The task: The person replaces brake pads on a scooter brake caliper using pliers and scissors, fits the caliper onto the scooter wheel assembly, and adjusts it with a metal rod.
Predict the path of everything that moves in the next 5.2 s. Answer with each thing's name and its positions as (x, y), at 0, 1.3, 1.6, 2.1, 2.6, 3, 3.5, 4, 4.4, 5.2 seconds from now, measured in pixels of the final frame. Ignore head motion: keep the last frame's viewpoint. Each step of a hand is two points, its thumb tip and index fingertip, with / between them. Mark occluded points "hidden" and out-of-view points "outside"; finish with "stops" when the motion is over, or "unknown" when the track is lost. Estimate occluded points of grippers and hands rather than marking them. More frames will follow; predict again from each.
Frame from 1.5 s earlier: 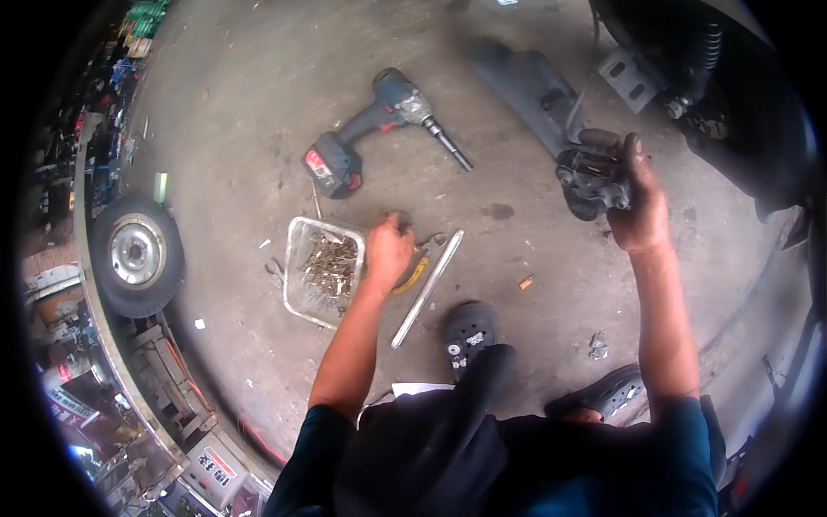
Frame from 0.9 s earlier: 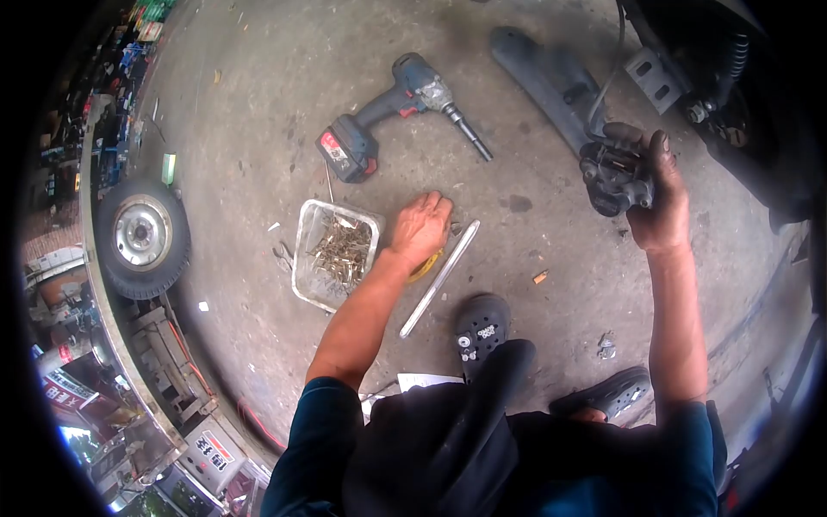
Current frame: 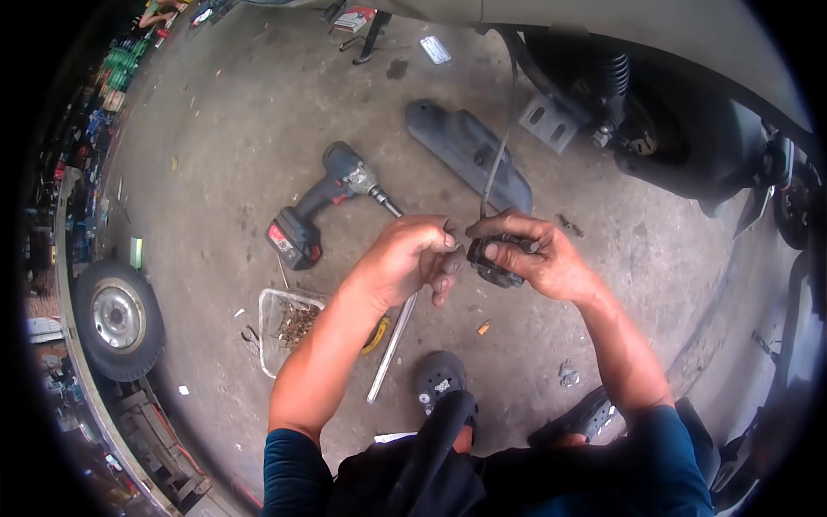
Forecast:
black brake caliper: (499, 258) (514, 250) (512, 249) (515, 248) (516, 250) (515, 248) (518, 249) (518, 246) (517, 246) (522, 234)
small metal pin: (452, 231) (481, 228) (487, 242) (492, 240) (495, 235) (493, 240) hidden hidden hidden hidden
left hand: (446, 236)/(450, 250) (473, 222)/(468, 224) (478, 248)/(473, 246) (486, 251)/(481, 252) (486, 250)/(481, 251) (485, 257)/(479, 257) (488, 256)/(485, 245) (483, 261)/(495, 246) (486, 253)/(493, 239) (495, 240)/(500, 223)
right hand: (488, 250)/(477, 233) (515, 214)/(498, 214) (518, 212)/(496, 210) (519, 210)/(498, 211) (519, 209)/(499, 210) (516, 209)/(497, 208) (516, 205)/(498, 207) (520, 198)/(500, 203) (520, 194)/(503, 200) (532, 180)/(502, 197)

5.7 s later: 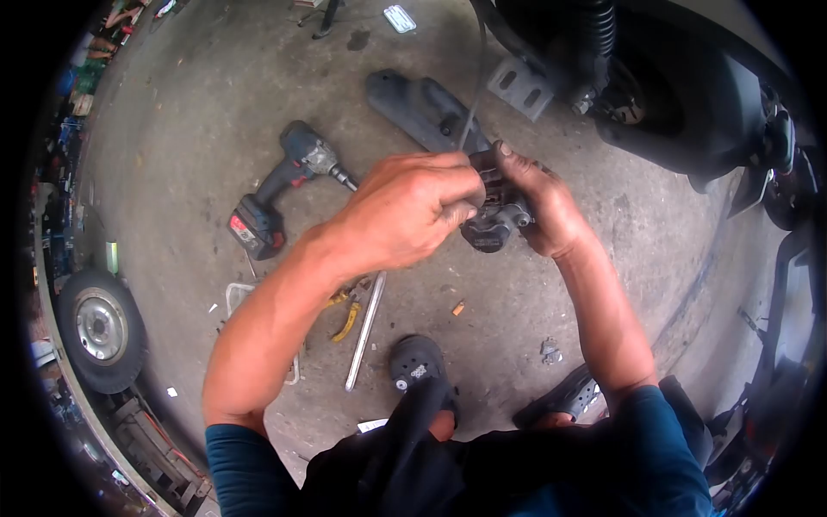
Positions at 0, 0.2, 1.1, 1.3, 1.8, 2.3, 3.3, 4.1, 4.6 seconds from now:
black brake caliper: (495, 209) (502, 197) (499, 203) (500, 205) (507, 209) (504, 211) (515, 219) (512, 214) (501, 215)
left hand: (467, 215)/(471, 197) (472, 198)/(471, 183) (469, 211)/(474, 190) (475, 206)/(473, 187) (476, 218)/(482, 199) (468, 226)/(477, 212) (485, 224)/(475, 211) (478, 231)/(480, 217) (467, 230)/(465, 210)
right hand: (504, 144)/(471, 166) (518, 127)/(478, 158) (520, 132)/(478, 162) (524, 130)/(480, 160) (528, 131)/(484, 156) (529, 138)/(483, 160) (546, 157)/(500, 160) (541, 153)/(501, 158) (526, 161)/(494, 162)

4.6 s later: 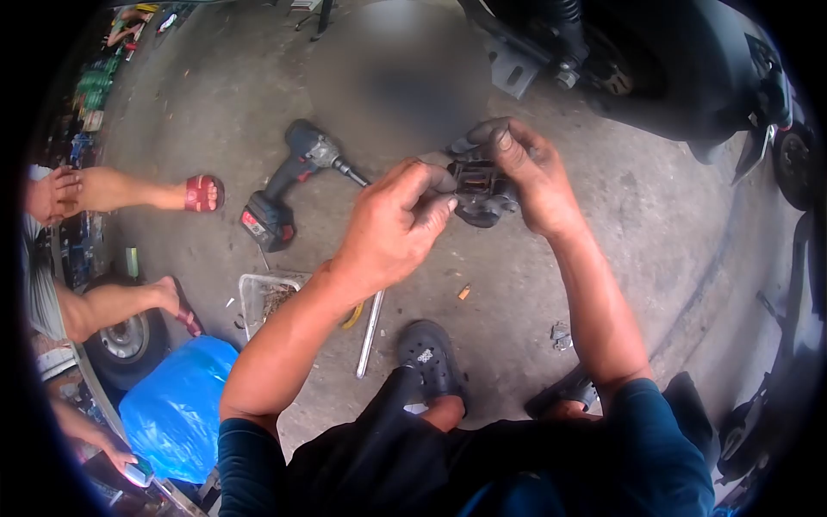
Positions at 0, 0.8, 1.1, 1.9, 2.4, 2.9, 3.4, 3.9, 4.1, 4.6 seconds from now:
black brake caliper: (481, 189) (481, 186) (489, 175) (482, 190) (471, 193) (470, 195) (457, 201) (443, 204) (440, 207) (430, 210)
yellow-handled pliers: (354, 314) (354, 314) (317, 304) (345, 296) (413, 346) (412, 305) (401, 269) (387, 268) (377, 270) (365, 272)
left hand: (447, 204)/(444, 185) (355, 320)/(341, 309) (358, 313)/(344, 299) (352, 315)/(347, 299) (396, 364)/(417, 331) (408, 358)/(420, 323) (386, 317)/(395, 270) (387, 318)/(388, 279) (386, 319)/(385, 275) (376, 314)/(377, 282)
right hand: (495, 131)/(475, 139) (501, 129)/(473, 139) (512, 137)/(482, 130) (514, 126)/(480, 132) (489, 142)/(474, 144) (485, 144)/(471, 147) (458, 165)/(463, 156) (430, 189)/(449, 163) (420, 198)/(444, 167) (410, 201)/(435, 167)

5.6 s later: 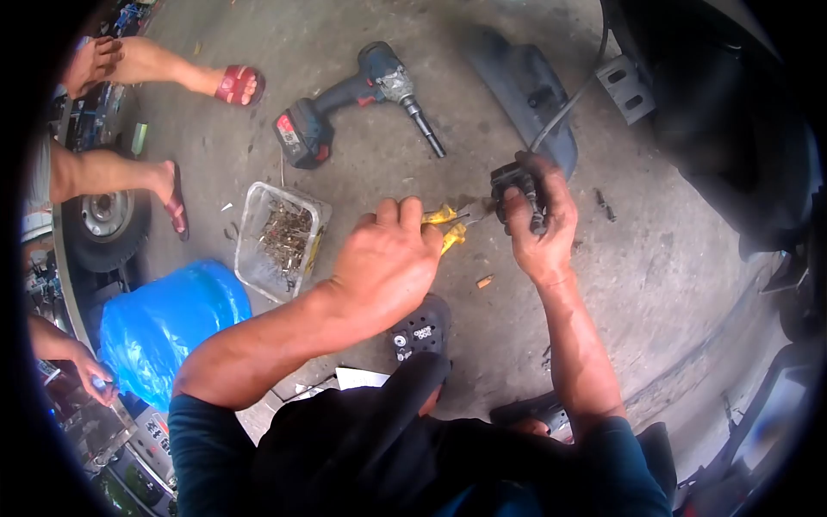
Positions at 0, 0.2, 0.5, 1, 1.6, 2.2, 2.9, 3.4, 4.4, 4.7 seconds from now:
black brake caliper: (517, 195) (521, 195) (526, 194) (542, 193) (566, 198) (596, 198) (624, 197) (593, 166) (572, 155) (570, 154)
yellow-handled pliers: (451, 224) (447, 221) (453, 221) (469, 205) (540, 179) (444, 274) stops
left hand: (405, 262)/(410, 242) (399, 256)/(405, 238) (398, 260)/(410, 237) (412, 239)/(412, 224) (457, 191)/(465, 166) (450, 224)/(455, 195) (618, 206)/(610, 147) (607, 235)/(603, 124) (586, 221)/(586, 115) (586, 218)/(579, 116)
right hand: (513, 192)/(523, 162) (519, 191)/(525, 161) (538, 181)/(533, 154) (561, 183)/(547, 144) (588, 181)/(561, 147) (627, 181)/(586, 143) (672, 193)/(631, 138) (653, 202)/(665, 183) (604, 183)/(621, 158) (613, 180)/(618, 157)

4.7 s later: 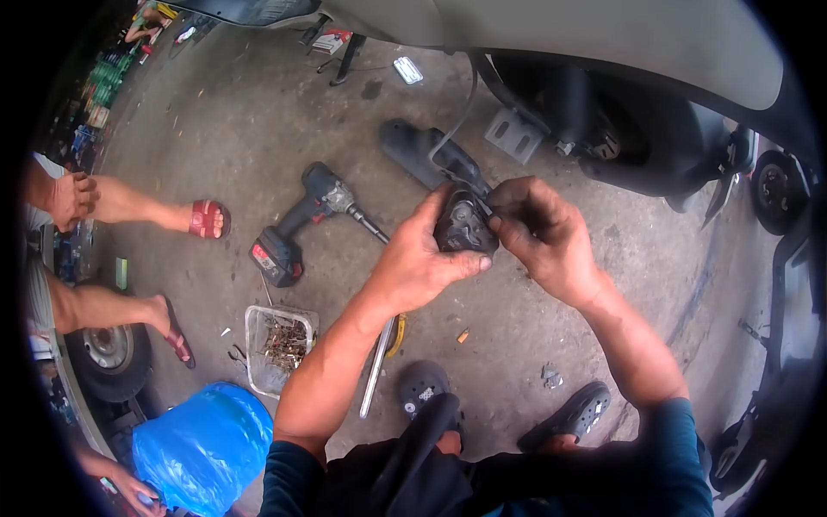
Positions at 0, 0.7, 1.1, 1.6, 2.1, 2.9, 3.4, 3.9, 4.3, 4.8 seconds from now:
black brake caliper: (465, 222) (468, 217) (470, 216) (483, 221) (484, 224) (487, 224) (484, 222) (482, 265) (470, 266) (428, 271)
left hand: (489, 263)/(466, 190) (493, 254)/(470, 182) (495, 253)/(470, 188) (496, 254)/(467, 184) (497, 257)/(468, 187) (500, 255)/(470, 187) (500, 254)/(470, 188) (481, 292)/(483, 229) (465, 288)/(469, 240) (398, 280)/(433, 258)
right hand: (499, 228)/(495, 211) (511, 234)/(499, 206) (511, 235)/(507, 215) (511, 232)/(517, 243) (533, 238)/(530, 222) (517, 229)/(510, 242) (525, 248)/(517, 233) (530, 195)/(532, 189) (455, 226)/(460, 222) (452, 222)/(427, 225)

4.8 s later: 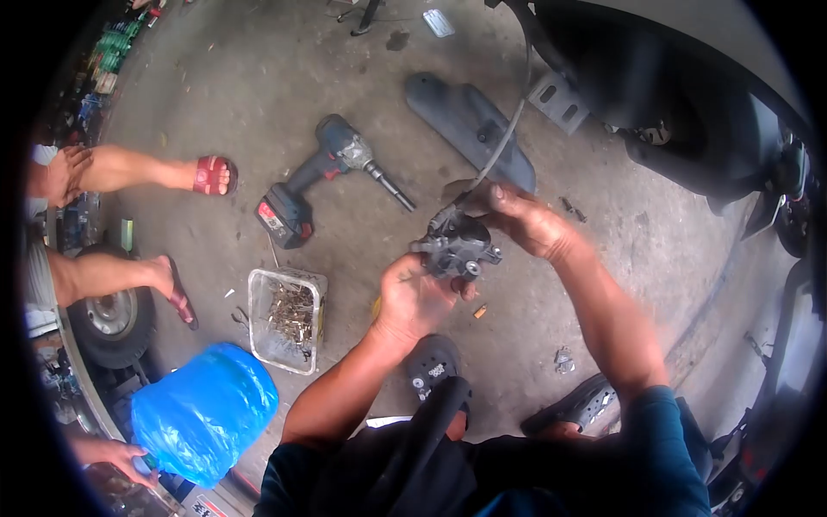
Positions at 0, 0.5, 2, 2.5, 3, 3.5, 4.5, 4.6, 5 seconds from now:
black brake caliper: (456, 246) (448, 235) (495, 228) (504, 223) (500, 223) (501, 223) stops
long flat metal rod: hidden hidden (393, 316) (391, 324) (435, 297) (454, 295) (450, 279) (448, 281) (376, 291)
left hand: (422, 254)/(462, 230) (420, 265)/(410, 238) (392, 349)/(378, 330) (374, 374)/(366, 369) (395, 370)/(398, 332) (417, 362)/(420, 328) (400, 339)/(410, 303) (403, 342)/(413, 304) (374, 352)/(361, 330)
right hand: (489, 192)/(457, 191) (448, 181)/(435, 199) (502, 203)/(490, 203) (515, 190)/(495, 191) (514, 197)/(501, 195) (515, 199)/(496, 197) (516, 201)/(502, 196) (518, 201)/(505, 196) (525, 197)/(506, 195)

